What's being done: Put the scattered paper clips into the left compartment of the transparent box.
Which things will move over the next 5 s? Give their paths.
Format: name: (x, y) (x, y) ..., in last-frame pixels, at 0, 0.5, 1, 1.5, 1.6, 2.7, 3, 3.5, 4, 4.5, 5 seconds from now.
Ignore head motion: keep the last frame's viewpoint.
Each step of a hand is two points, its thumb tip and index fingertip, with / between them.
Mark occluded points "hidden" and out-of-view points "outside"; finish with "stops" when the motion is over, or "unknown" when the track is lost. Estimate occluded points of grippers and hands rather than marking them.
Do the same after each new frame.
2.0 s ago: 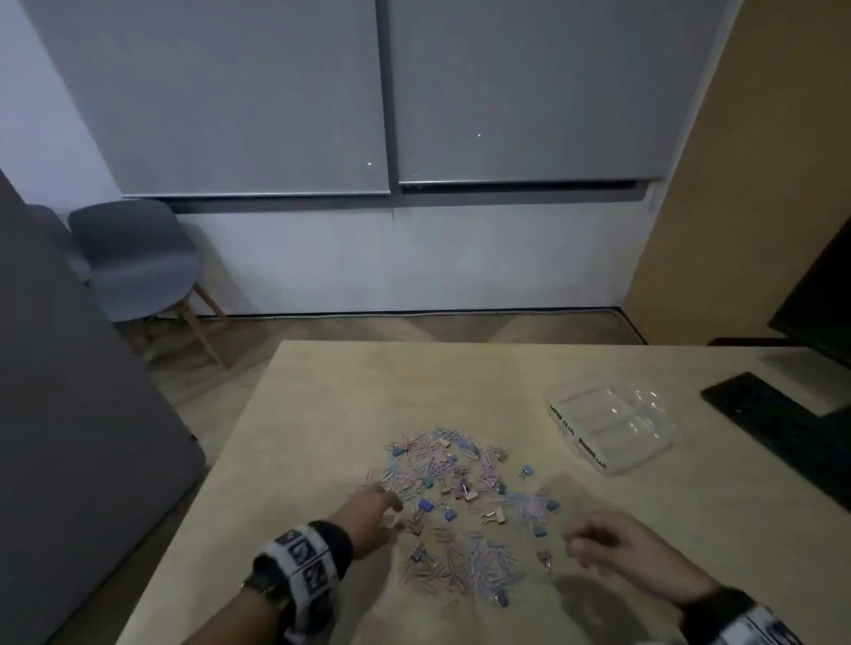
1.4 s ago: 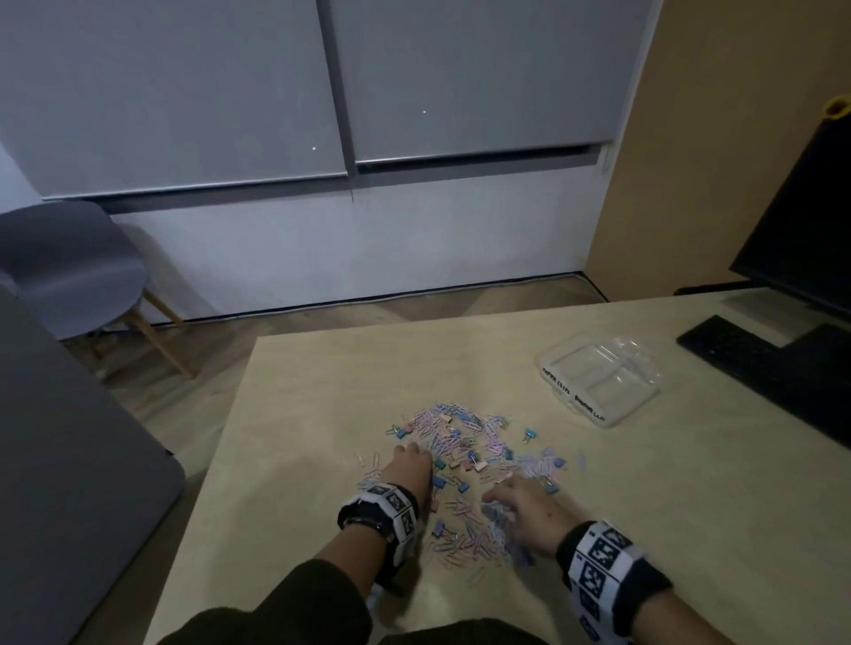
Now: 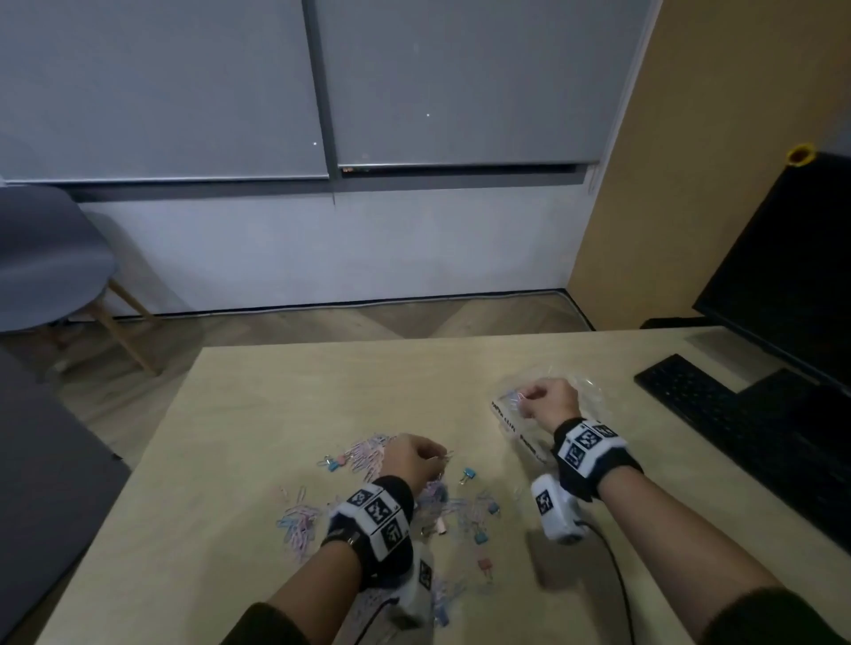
transparent plastic box: (545, 415) (544, 413) (548, 434) (536, 442) stops
bunch of pastel paper clips: (520, 398) (504, 418) (505, 427) (506, 437) (506, 437) (506, 437) hidden hidden hidden hidden hidden
left hand: (438, 461)/(439, 452) (418, 448)/(419, 440) (512, 420)/(511, 419) (409, 451)/(409, 435) (393, 481)/(393, 449) (354, 511)/(354, 496) (380, 504)/(384, 498) (463, 459)/(462, 456) (495, 430)/(497, 423) (375, 503)/(374, 444) (376, 496)/(377, 487)
right hand: (525, 411)/(518, 403) (508, 420)/(502, 428) (554, 444)/(543, 439) (488, 525)/(484, 500) (465, 534)/(463, 490) (482, 527)/(467, 536) (498, 451)/(492, 446) (552, 425)/(537, 418) (556, 486)/(539, 489) (505, 519)/(497, 508) (475, 521)/(469, 480)

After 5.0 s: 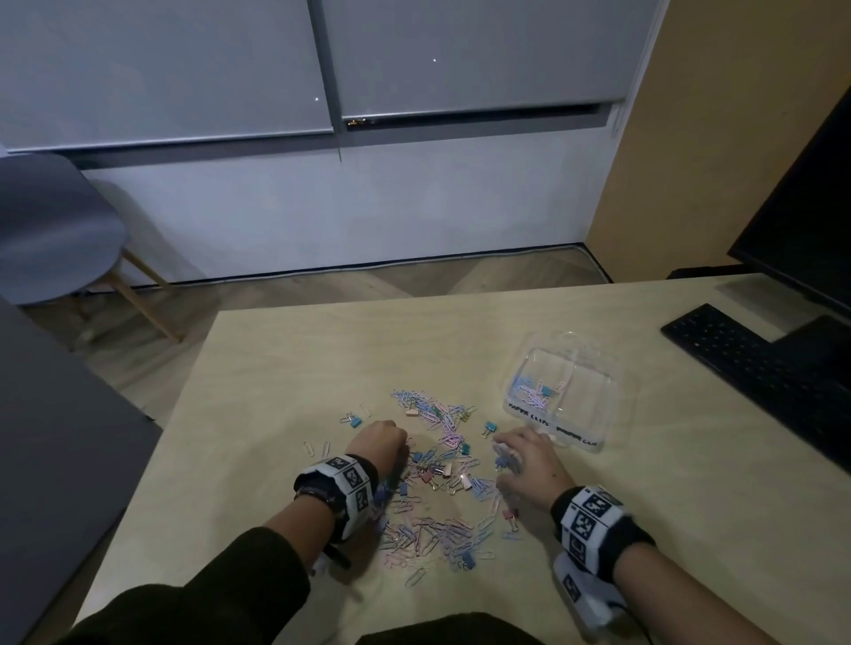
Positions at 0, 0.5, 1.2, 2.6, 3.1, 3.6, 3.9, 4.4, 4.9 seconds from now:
bunch of pastel paper clips: hidden (370, 467) (380, 478) (537, 394) (523, 409) (523, 409) (523, 409) (523, 409) hidden
bunch of pastel paper clips: hidden hidden (325, 473) (325, 473) (325, 473) (347, 480) (360, 484) (364, 478) (372, 466)
left hand: (399, 451)/(399, 442) (374, 458)/(373, 454) (383, 502)/(385, 478) (538, 378)/(538, 383) (508, 398)/(514, 392) (350, 502)/(350, 441) (357, 487)/(367, 469) (370, 484)/(373, 469) (369, 479)/(376, 459)
right hand: (498, 473)/(490, 434) (454, 521)/(465, 483) (449, 524)/(457, 501) (564, 461)/(561, 458) (547, 386)/(542, 384) (513, 413)/(501, 408) (481, 537)/(454, 506) (466, 525)/(456, 513) (478, 505)/(462, 504)

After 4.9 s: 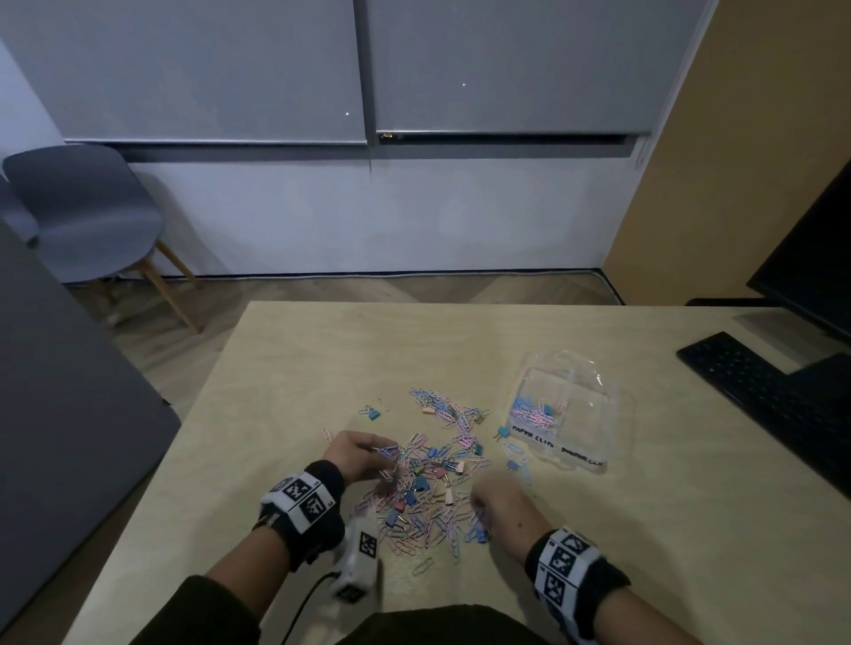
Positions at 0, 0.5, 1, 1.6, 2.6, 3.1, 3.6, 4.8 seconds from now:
bunch of pastel paper clips: (388, 456) (402, 462) (421, 455) (542, 405) (534, 414) hidden hidden hidden
left hand: (386, 467)/(393, 450) (403, 462)/(420, 456) (416, 462)/(426, 456) (529, 404)/(545, 393) (397, 526)/(395, 459) (402, 487)/(408, 473) (372, 460)/(381, 447) (439, 447)/(436, 447)
right hand: (488, 503)/(472, 501) (496, 506)/(479, 500) (506, 495)/(501, 503) (577, 438)/(581, 435) (494, 475)/(487, 461) (450, 524)/(447, 497) (427, 527)/(421, 502) (536, 473)/(540, 465)

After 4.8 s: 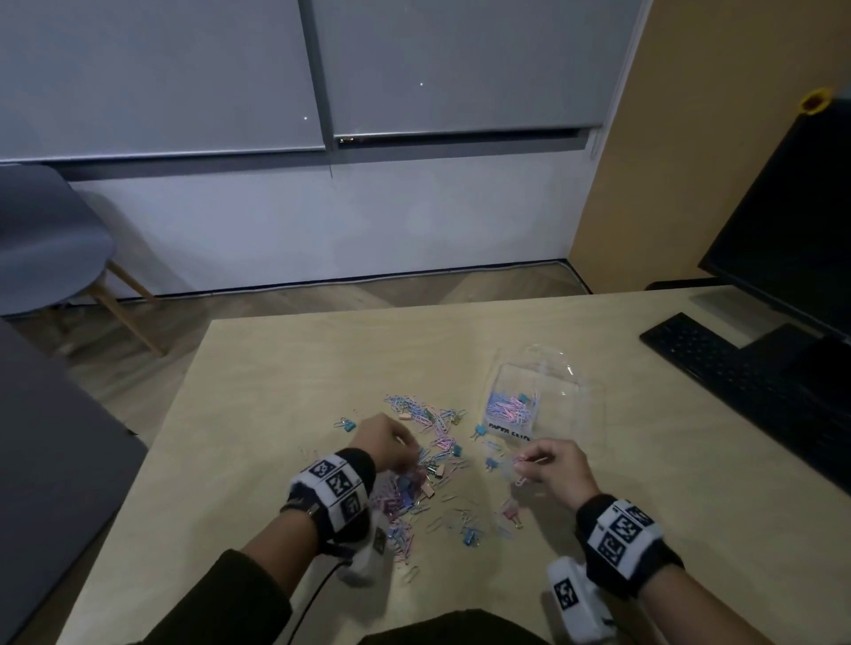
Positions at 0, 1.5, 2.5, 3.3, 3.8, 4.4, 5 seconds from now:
bunch of pastel paper clips: (410, 407) (419, 428) (419, 441) (475, 406) (510, 407) (510, 407) hidden
left hand: (417, 453)/(414, 454) (414, 439)/(418, 433) (414, 438)/(422, 438) (474, 399)/(479, 401) (438, 395)/(449, 393) (332, 470)/(343, 459) (400, 504)/(396, 492)
right hand: (514, 469)/(516, 461) (498, 477)/(488, 459) (503, 487)/(494, 481) (533, 461)/(521, 457) (543, 422)/(541, 418) (447, 472)/(437, 473) (425, 488)/(423, 476)

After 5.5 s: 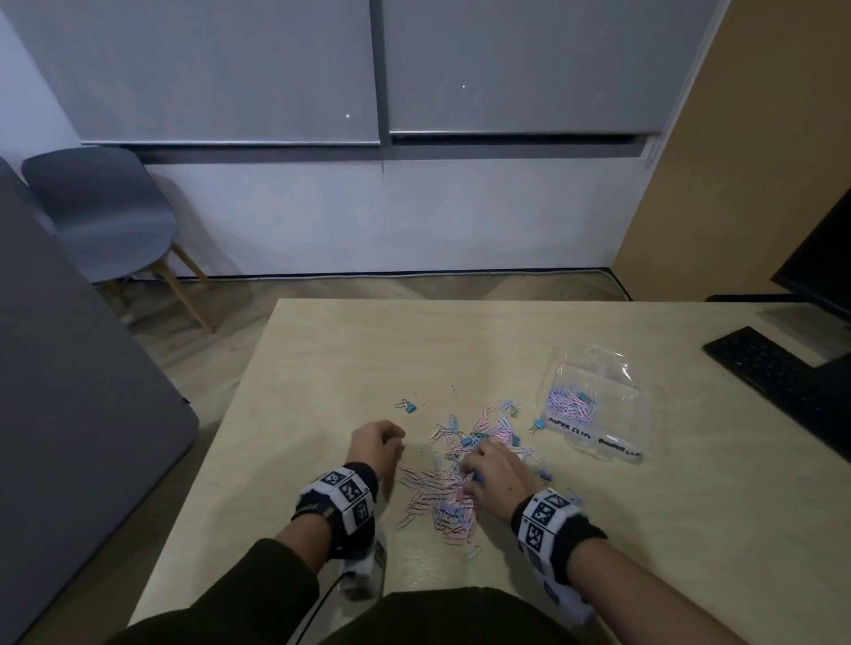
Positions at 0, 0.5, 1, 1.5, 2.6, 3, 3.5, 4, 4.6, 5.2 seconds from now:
bunch of pastel paper clips: hidden hidden hidden (435, 478) (453, 451) (423, 451) (489, 420) (568, 400) (573, 405) hidden
bunch of pastel paper clips: hidden hidden hidden hidden (445, 504) (441, 506) (496, 492) (615, 444) (602, 395) (576, 404)
bunch of pastel paper clips: hidden hidden hidden hidden hidden hidden hidden hidden (448, 523) (455, 503)
left hand: (394, 435)/(400, 432) (416, 512)/(446, 460) (433, 491)/(433, 481) (438, 475)/(434, 472) (455, 448)/(455, 439) (421, 453)/(422, 443) (491, 420)/(491, 419) (569, 383)/(568, 388) (444, 502)/(434, 444) (460, 490)/(458, 488)
right hand: (459, 476)/(459, 464) (493, 460)/(486, 454) (451, 506)/(457, 477) (462, 498)/(451, 465) (517, 454)/(524, 465) (454, 497)/(427, 473) (501, 490)/(495, 492) (608, 441)/(623, 451) (606, 399)/(599, 390) (466, 553)/(459, 495)

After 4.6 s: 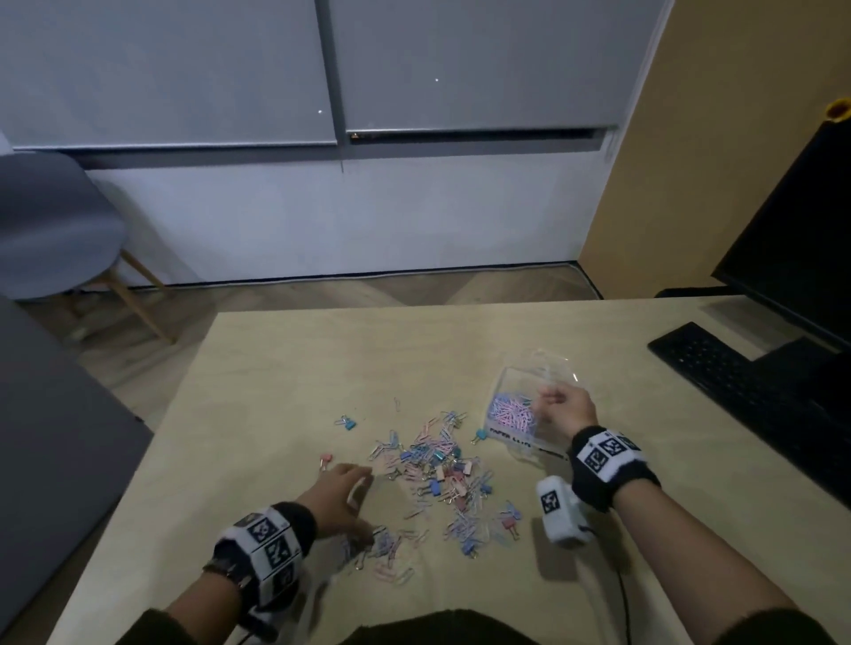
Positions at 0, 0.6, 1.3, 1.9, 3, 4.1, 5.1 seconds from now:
bunch of pastel paper clips: (540, 403) (511, 415) hidden hidden hidden hidden hidden
bunch of pastel paper clips: (382, 547) (389, 524) (375, 499) (374, 485) (334, 523) (514, 408) (508, 412)
lavender-blue binder clip: hidden hidden hidden hidden (356, 481) (344, 468) (344, 468)
left hand: (377, 526)/(372, 462) (392, 512)/(393, 508) (374, 500)/(372, 496) (381, 448)/(397, 460) (334, 500)/(346, 505) (502, 368)/(512, 391) (367, 586)/(359, 504)
right hand: (544, 407)/(537, 397) (395, 580)/(392, 517) (389, 536)/(390, 493) (424, 506)/(416, 503) (358, 486)/(363, 492) (479, 534)/(465, 501) (467, 507)/(468, 516)

